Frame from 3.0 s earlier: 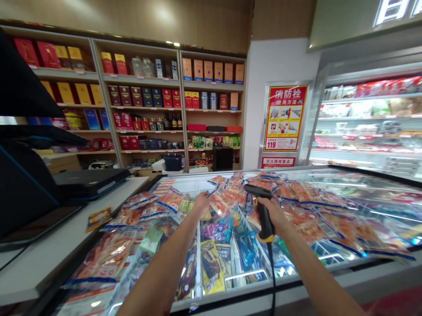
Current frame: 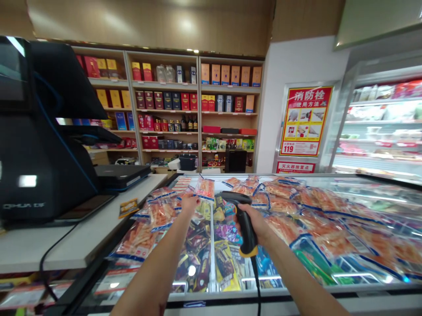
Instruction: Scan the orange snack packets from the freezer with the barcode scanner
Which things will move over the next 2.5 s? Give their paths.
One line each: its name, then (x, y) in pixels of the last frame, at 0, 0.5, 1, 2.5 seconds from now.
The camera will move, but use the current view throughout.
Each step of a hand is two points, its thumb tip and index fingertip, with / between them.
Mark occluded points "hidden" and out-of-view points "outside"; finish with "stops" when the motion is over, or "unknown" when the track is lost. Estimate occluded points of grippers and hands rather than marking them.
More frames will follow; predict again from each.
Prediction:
black and yellow barcode scanner: (243, 222) (255, 214) (287, 214) (276, 221)
orange snack packet: (204, 189) (191, 190) (178, 191) hidden
right hand: (239, 205)/(236, 217) (251, 201)/(249, 209) (283, 202)/(281, 207) (271, 205)/(269, 214)

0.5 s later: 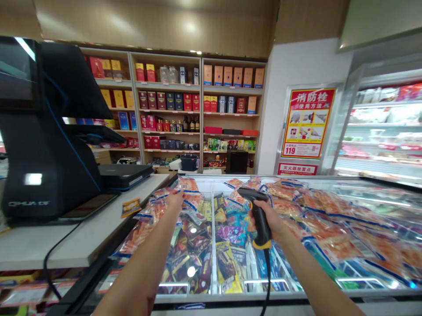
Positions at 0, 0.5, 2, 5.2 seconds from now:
black and yellow barcode scanner: (258, 216) (290, 216) (279, 223) (279, 224)
orange snack packet: (194, 190) (181, 191) hidden hidden
right hand: (255, 202)/(253, 210) (287, 204)/(285, 209) (275, 207)/(272, 215) (272, 208)/(269, 215)

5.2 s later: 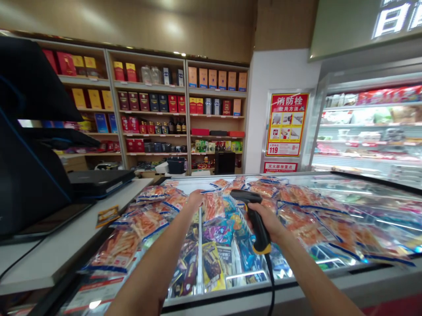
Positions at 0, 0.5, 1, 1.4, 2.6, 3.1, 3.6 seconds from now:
black and yellow barcode scanner: (255, 219) (243, 220) (254, 214) (278, 214) (281, 215) (290, 217) (278, 218)
orange snack packet: (214, 206) (188, 204) (164, 202) (151, 202) (125, 211) stops
orange snack packet: hidden hidden hidden hidden (244, 198) (244, 198) (232, 202)
right hand: (249, 205)/(247, 212) (238, 205)/(234, 209) (250, 201)/(248, 206) (273, 202)/(273, 208) (275, 203)/(274, 209) (283, 204)/(282, 210) (271, 205)/(270, 211)

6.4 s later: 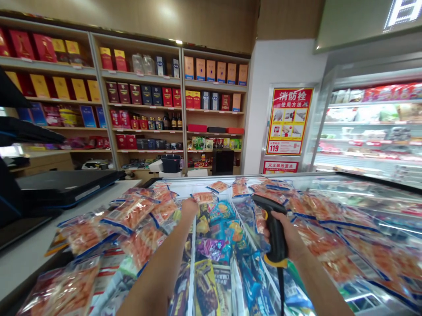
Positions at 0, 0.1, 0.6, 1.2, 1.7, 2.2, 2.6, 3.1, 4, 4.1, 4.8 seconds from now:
black and yellow barcode scanner: hidden (273, 231) (243, 252) (228, 254) (214, 256) (224, 264) (220, 266) (220, 268) (234, 238) (235, 238) (269, 222)
orange snack packet: (205, 198) (206, 199) (174, 202) (161, 203) (166, 204) (170, 203) (171, 202) (170, 202) (98, 255) (99, 255) (95, 280)
left hand: (199, 201)/(195, 199) (196, 199)/(193, 198) (166, 190)/(164, 188) (148, 191)/(146, 191) (156, 191)/(154, 190) (160, 189)/(157, 188) (161, 190)/(159, 188) (158, 190)/(157, 189) (83, 234)/(84, 232) (80, 236)/(82, 233) (196, 200)/(194, 196)

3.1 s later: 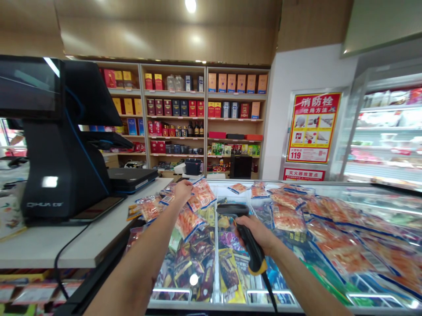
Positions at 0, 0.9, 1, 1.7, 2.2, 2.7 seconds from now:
black and yellow barcode scanner: (245, 235) (254, 222) (255, 222) (284, 214) (285, 215) (281, 222)
orange snack packet: (201, 194) (159, 222) (159, 222) (156, 239) hidden hidden
orange snack packet: (238, 188) (238, 188) (238, 188) (238, 188) (238, 186) (234, 202)
left hand: (193, 184)/(192, 183) (153, 206)/(153, 204) (151, 207)/(152, 206) (221, 195)/(219, 192) (243, 196)/(241, 191) (225, 197)/(224, 195)
right hand: (236, 219)/(236, 229) (248, 208)/(247, 214) (248, 208)/(248, 214) (278, 202)/(278, 207) (281, 202)/(278, 211) (273, 207)/(270, 212)

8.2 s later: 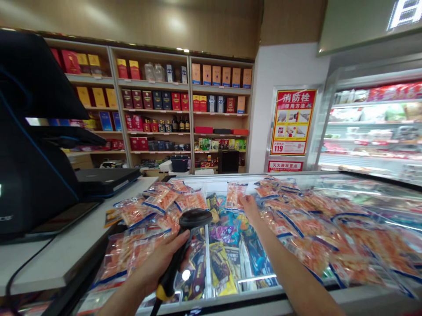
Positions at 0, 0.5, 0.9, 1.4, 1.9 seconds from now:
black and yellow barcode scanner: (179, 249) (149, 248) (161, 250) (195, 246) (197, 245)
orange snack packet: (235, 196) (214, 198) (198, 199) (202, 200) (202, 200)
left hand: (190, 230)/(189, 245) (161, 227)/(162, 242) (171, 231)/(171, 247) (204, 229)/(204, 243) (205, 227)/(207, 239)

